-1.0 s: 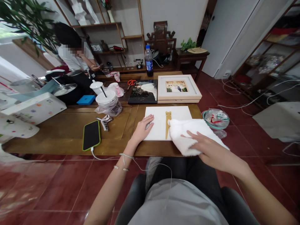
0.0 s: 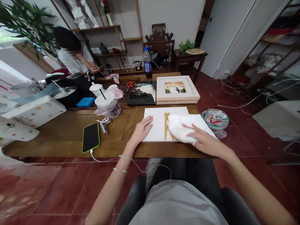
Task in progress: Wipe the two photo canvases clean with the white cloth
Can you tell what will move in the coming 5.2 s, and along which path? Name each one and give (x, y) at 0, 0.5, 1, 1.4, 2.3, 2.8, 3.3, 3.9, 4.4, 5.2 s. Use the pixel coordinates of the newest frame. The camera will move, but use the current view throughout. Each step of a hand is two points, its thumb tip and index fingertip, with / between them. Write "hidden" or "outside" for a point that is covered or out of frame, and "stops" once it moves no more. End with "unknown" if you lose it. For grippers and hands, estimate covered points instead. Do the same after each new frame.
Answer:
white cloth: (189, 128) (184, 111) (189, 127) (178, 112) (174, 115) (177, 129) (172, 118) (170, 120) (171, 133) (173, 111)
right hand: (196, 143)/(183, 137) (186, 118)/(178, 112) (193, 132)/(182, 124) (174, 122)/(164, 118) (168, 124)/(160, 120) (177, 144)/(164, 141) (164, 130)/(158, 125) (163, 130)/(157, 124) (174, 151)/(162, 153) (173, 117)/(164, 114)

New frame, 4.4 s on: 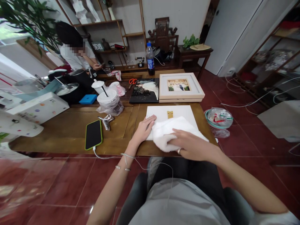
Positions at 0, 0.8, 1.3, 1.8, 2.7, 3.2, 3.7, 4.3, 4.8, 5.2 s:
white cloth: (174, 133) (177, 109) (195, 125) (190, 112) (186, 112) (190, 132) (183, 111) (182, 129) (179, 113) (181, 134)
right hand: (177, 150)/(165, 152) (177, 115)/(167, 112) (197, 139)/(182, 132) (191, 122)/(180, 119) (182, 119)/(174, 112) (200, 150)/(183, 150) (181, 120)/(172, 114) (191, 146)/(178, 142) (179, 124)/(168, 118) (188, 151)/(174, 152)

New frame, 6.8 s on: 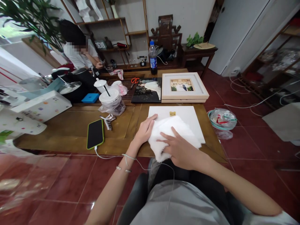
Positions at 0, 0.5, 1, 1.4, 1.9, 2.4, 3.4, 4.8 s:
white cloth: (172, 136) (178, 113) (183, 110) (198, 121) (195, 119) (196, 127) (188, 135) (181, 116)
left hand: (153, 121)/(158, 116) (157, 125)/(161, 122) stops
right hand: (171, 154)/(162, 156) (172, 119)/(163, 117) (177, 112)/(171, 109) (199, 130)/(189, 127) (197, 128)/(185, 123) (198, 142)/(185, 138) (192, 153)/(174, 150) (175, 126)/(165, 122)

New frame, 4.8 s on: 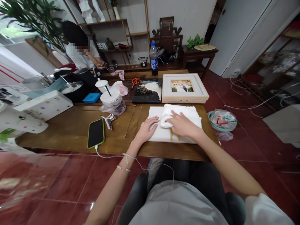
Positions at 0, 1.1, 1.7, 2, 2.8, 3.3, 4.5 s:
white cloth: (180, 117) (171, 124) (177, 119) (163, 112) (199, 129) (193, 115) (191, 137)
left hand: (157, 125)/(161, 122) (153, 121)/(157, 114) (156, 123)/(160, 119) stops
right hand: (175, 126)/(165, 123) (164, 133)/(157, 130) (174, 124)/(168, 123) (155, 112)/(154, 111) (201, 136)/(187, 130) (191, 126)/(180, 121) (196, 155)/(180, 152)

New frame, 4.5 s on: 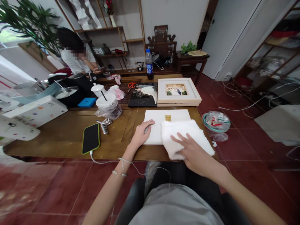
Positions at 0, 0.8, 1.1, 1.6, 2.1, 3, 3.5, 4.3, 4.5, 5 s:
white cloth: (185, 138) (179, 121) (183, 140) (177, 116) (182, 138) (178, 139) (176, 118) (166, 125) (169, 138) (171, 118)
left hand: (151, 127)/(156, 123) (151, 127)/(156, 123) (151, 127)/(156, 123) (151, 127)/(156, 123) (151, 127)/(156, 123) (151, 127)/(156, 123) (151, 127)/(156, 123) (148, 124)/(152, 116) (149, 124)/(153, 118) (151, 127)/(156, 123)
right hand: (190, 156)/(175, 154) (178, 136)/(170, 129) (191, 160)/(175, 153) (178, 125)/(170, 118) (194, 155)/(176, 149) (180, 156)/(168, 156) (174, 130)/(166, 127) (158, 136)/(155, 133) (162, 153)/(156, 154) (165, 123)/(155, 121)

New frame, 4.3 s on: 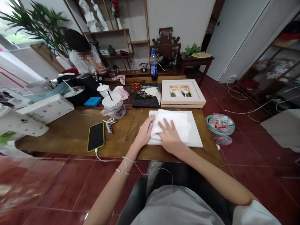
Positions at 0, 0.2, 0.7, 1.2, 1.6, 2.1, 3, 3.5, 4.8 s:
white cloth: (170, 126) (173, 139) (175, 119) (189, 117) (200, 140) (189, 118) (186, 122) (188, 135) (181, 131)
left hand: (153, 124)/(156, 117) (153, 124)/(157, 119) (155, 127)/(160, 124) stops
right hand: (162, 136)/(158, 134) (166, 154)/(160, 155) (169, 123)/(159, 122) (185, 114)/(180, 114) (207, 154)/(193, 155) (187, 124)/(177, 119) (184, 129)/(172, 124) (191, 153)/(175, 151) (180, 144)/(169, 140)

